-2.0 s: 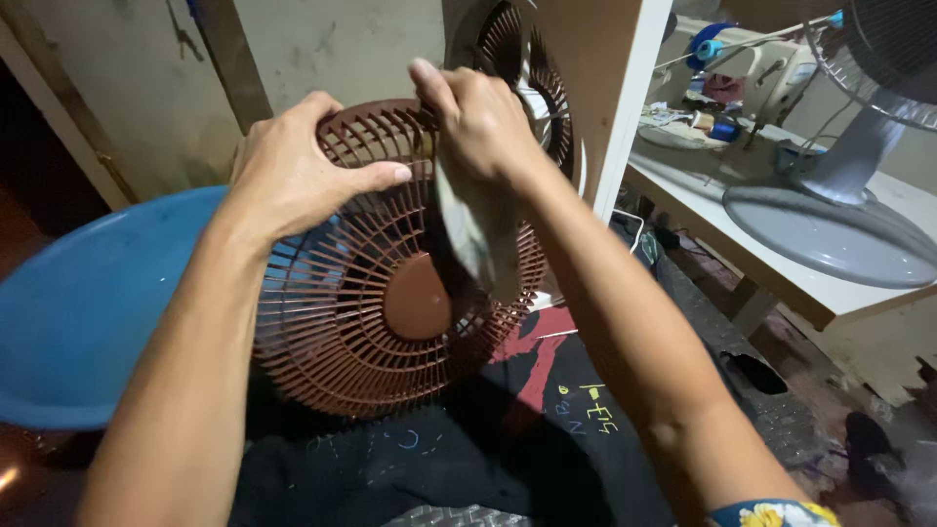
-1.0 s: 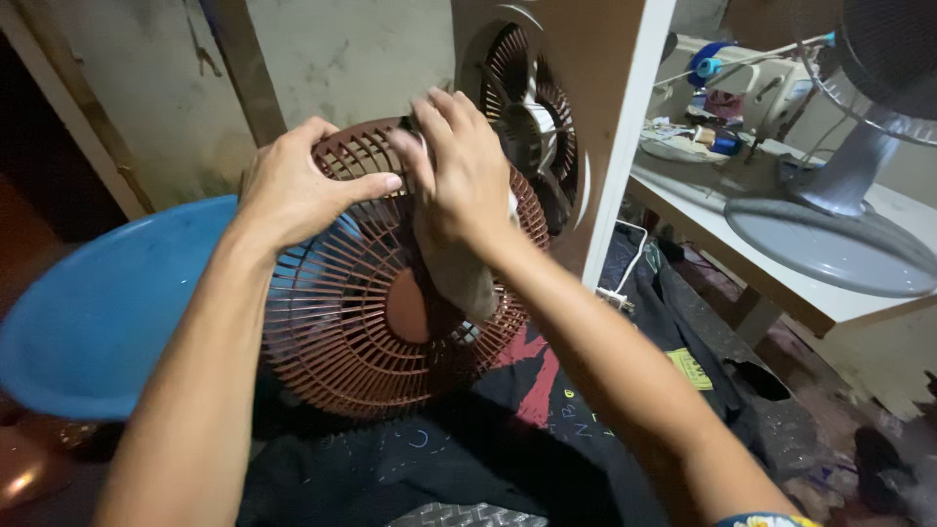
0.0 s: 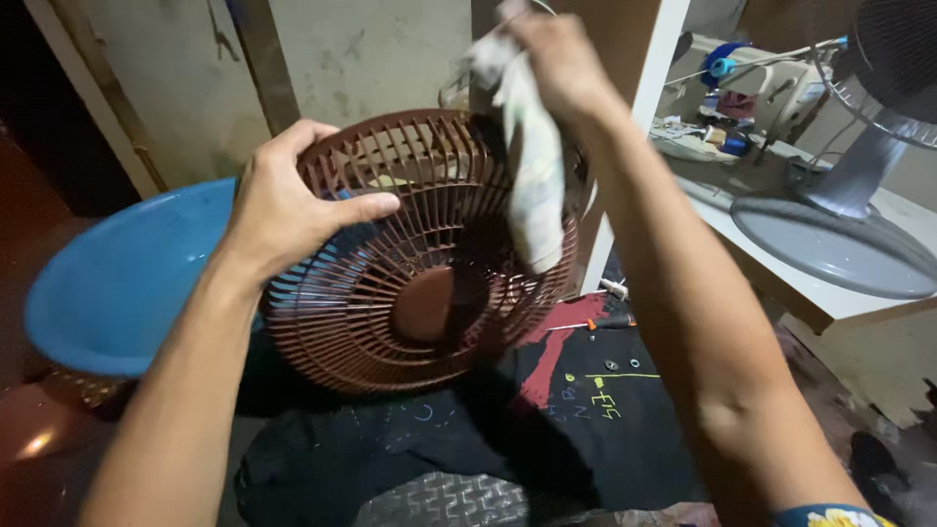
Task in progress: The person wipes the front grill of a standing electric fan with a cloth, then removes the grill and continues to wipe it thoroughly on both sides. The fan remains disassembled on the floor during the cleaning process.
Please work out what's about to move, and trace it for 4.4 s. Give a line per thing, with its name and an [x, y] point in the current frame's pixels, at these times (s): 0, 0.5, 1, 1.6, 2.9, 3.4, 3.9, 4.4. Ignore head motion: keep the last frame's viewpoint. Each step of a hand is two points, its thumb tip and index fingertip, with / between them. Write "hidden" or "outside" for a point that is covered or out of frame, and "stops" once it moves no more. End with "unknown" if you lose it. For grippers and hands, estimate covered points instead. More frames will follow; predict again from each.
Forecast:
brown round fan grill: [422, 252] [447, 258] [443, 251] [429, 245] [429, 260] [400, 261] [427, 264] [419, 262]
off-white cloth: [530, 154] [516, 218] [503, 232] [491, 262] [448, 228] [472, 263] [489, 235] [491, 224]
left hand: [390, 209]/[350, 155] [431, 133]/[396, 127] [468, 115]/[439, 124] [432, 113]/[412, 122] [397, 120]/[373, 127] [356, 124]/[338, 139] [431, 173]/[368, 150] [427, 188]/[364, 153]
right hand: [513, 8]/[493, 41] [468, 88]/[477, 103] [503, 155]/[507, 128] [456, 217]/[469, 197] [415, 190]/[439, 130] [491, 237]/[490, 180] [470, 141]/[476, 114] [433, 157]/[451, 100]

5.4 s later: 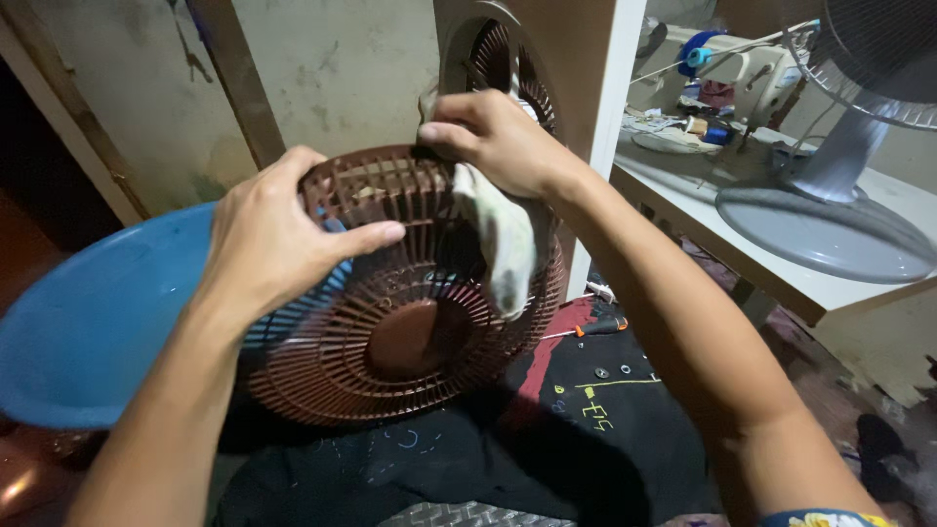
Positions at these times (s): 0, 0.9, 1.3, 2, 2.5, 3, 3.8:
brown round fan grill: [403, 287] [388, 276] [402, 268] [416, 262] [416, 269] [415, 260] [409, 258]
off-white cloth: [501, 234] [511, 199] [451, 203] [459, 223] [474, 232] [454, 227] [445, 269]
left hand: [390, 238]/[329, 186] [379, 228]/[315, 155] [397, 200]/[339, 152] [411, 185]/[372, 142] [415, 187]/[372, 141] [415, 186]/[371, 140] [416, 178]/[367, 137]
right hand: [420, 133]/[441, 139] [471, 90]/[487, 90] [402, 129]/[422, 116] [422, 135]/[435, 114] [404, 125]/[428, 117] [418, 217]/[425, 156] [412, 245]/[423, 190]

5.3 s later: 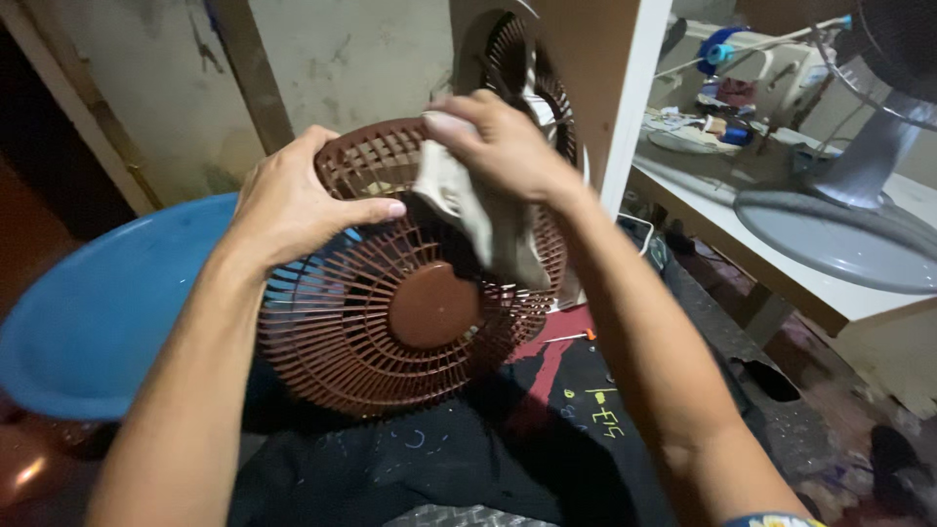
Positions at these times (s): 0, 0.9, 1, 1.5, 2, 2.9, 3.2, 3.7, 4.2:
off-white cloth: [480, 212] [440, 194] [446, 212] [440, 219] [463, 206] [460, 229] [464, 235] [453, 230] [492, 293]
left hand: [396, 216]/[346, 156] [379, 105]/[369, 134] [373, 110]/[366, 131] [394, 111]/[387, 131] [422, 104]/[410, 118] [414, 112]/[407, 121] [411, 114]/[403, 124] [389, 114]/[387, 123] [372, 113]/[372, 122]
right hand: [443, 121]/[440, 111] [430, 168]/[431, 128] [422, 210]/[425, 152] [419, 154]/[424, 122] [446, 157]/[459, 105] [446, 199]/[463, 144] [439, 219]/[469, 152] [427, 226]/[449, 167] [494, 274]/[491, 216]

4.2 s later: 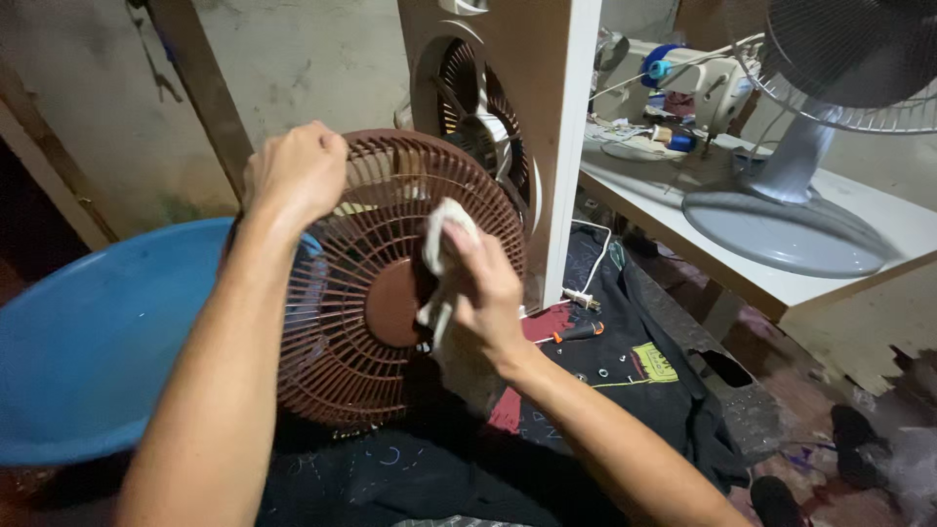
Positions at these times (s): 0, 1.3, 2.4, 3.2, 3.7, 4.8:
brown round fan grill: [378, 278] [388, 274] [383, 272] [380, 289] [396, 286] [386, 286]
off-white cloth: [457, 305] [461, 243] [437, 297] [449, 232] [473, 206] [431, 238]
left hand: [325, 136]/[327, 144] [346, 140]/[350, 141] [325, 142]/[329, 145] [284, 169]/[288, 169] [313, 151]/[317, 172] [357, 145]/[354, 155]
right hand: [458, 286]/[451, 229] [423, 227]/[442, 180] [412, 274]/[430, 224] [441, 139]/[449, 162] [413, 96]/[418, 97] [405, 192]/[406, 157]

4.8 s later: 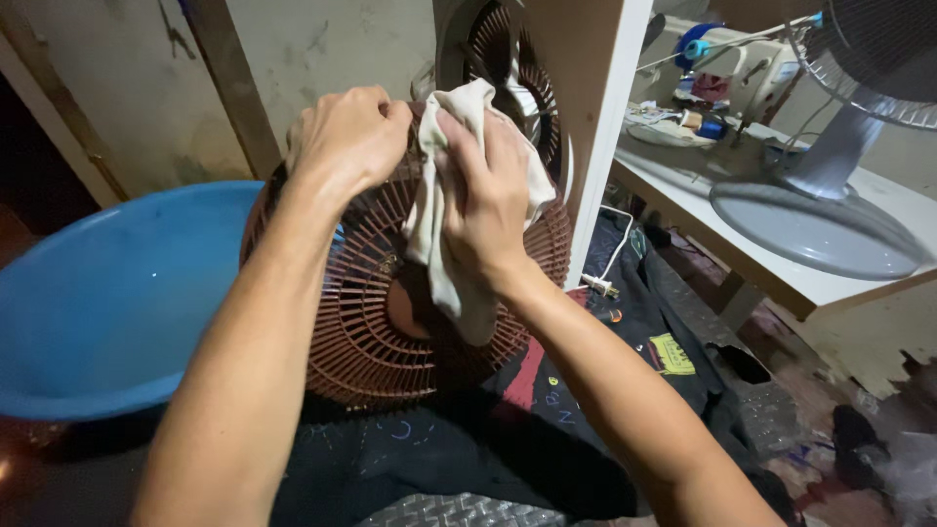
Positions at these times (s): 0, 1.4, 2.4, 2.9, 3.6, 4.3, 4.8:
brown round fan grill: [407, 261] [400, 261] [393, 258] [397, 259] [399, 263] [390, 265] [383, 264]
off-white cloth: [461, 212] [450, 216] [443, 240] [464, 228] [488, 219] [444, 204] [433, 216]
left hand: [387, 108]/[381, 120] [374, 110]/[366, 121] [366, 105]/[357, 118] [367, 109]/[355, 122] [342, 120]/[337, 128] [372, 102]/[359, 139] [359, 105]/[349, 122]
right hand: [437, 162]/[442, 123] [408, 166]/[444, 102] [411, 224]/[426, 155] [429, 188]/[456, 126] [481, 113]/[469, 100] [421, 114]/[416, 89] [400, 134]/[396, 99]

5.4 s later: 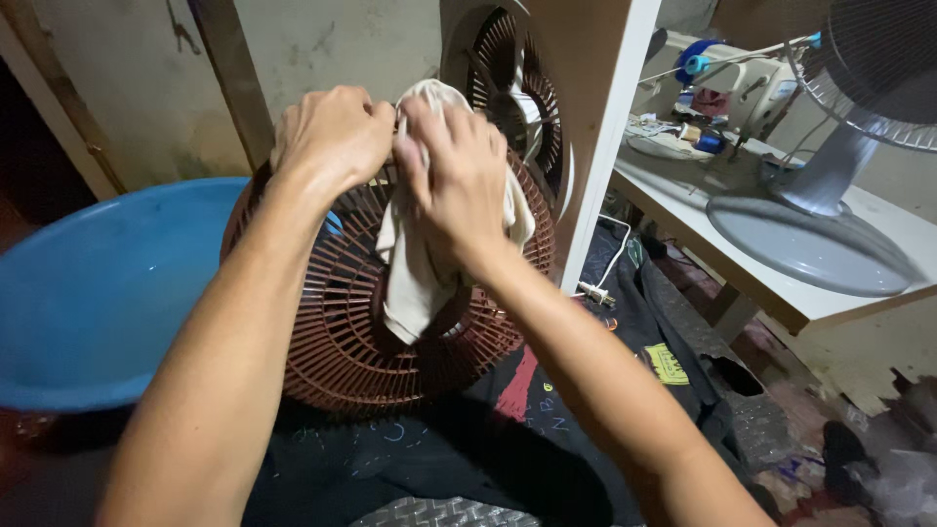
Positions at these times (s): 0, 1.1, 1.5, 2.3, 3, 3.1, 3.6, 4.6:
brown round fan grill: [389, 265] [393, 258] [392, 260] [411, 266] [435, 249] [434, 252] [433, 261] [438, 260]
off-white cloth: [436, 222] [475, 251] [477, 292] [519, 241] [498, 250] [496, 261] [458, 242] [505, 251]
left hand: [380, 109]/[370, 126] [391, 102]/[368, 121] [393, 106]/[370, 124] [333, 131]/[332, 139] [425, 104]/[415, 125] [419, 105]/[414, 122] [425, 112]/[414, 131] [434, 117]/[424, 130]
right hand: [399, 146]/[416, 106] [477, 190]/[512, 138] [448, 272]/[481, 213] [500, 114]/[490, 123] [484, 238]/[476, 194] [475, 249]/[470, 201] [449, 116]/[461, 114] [496, 114]/[487, 114]

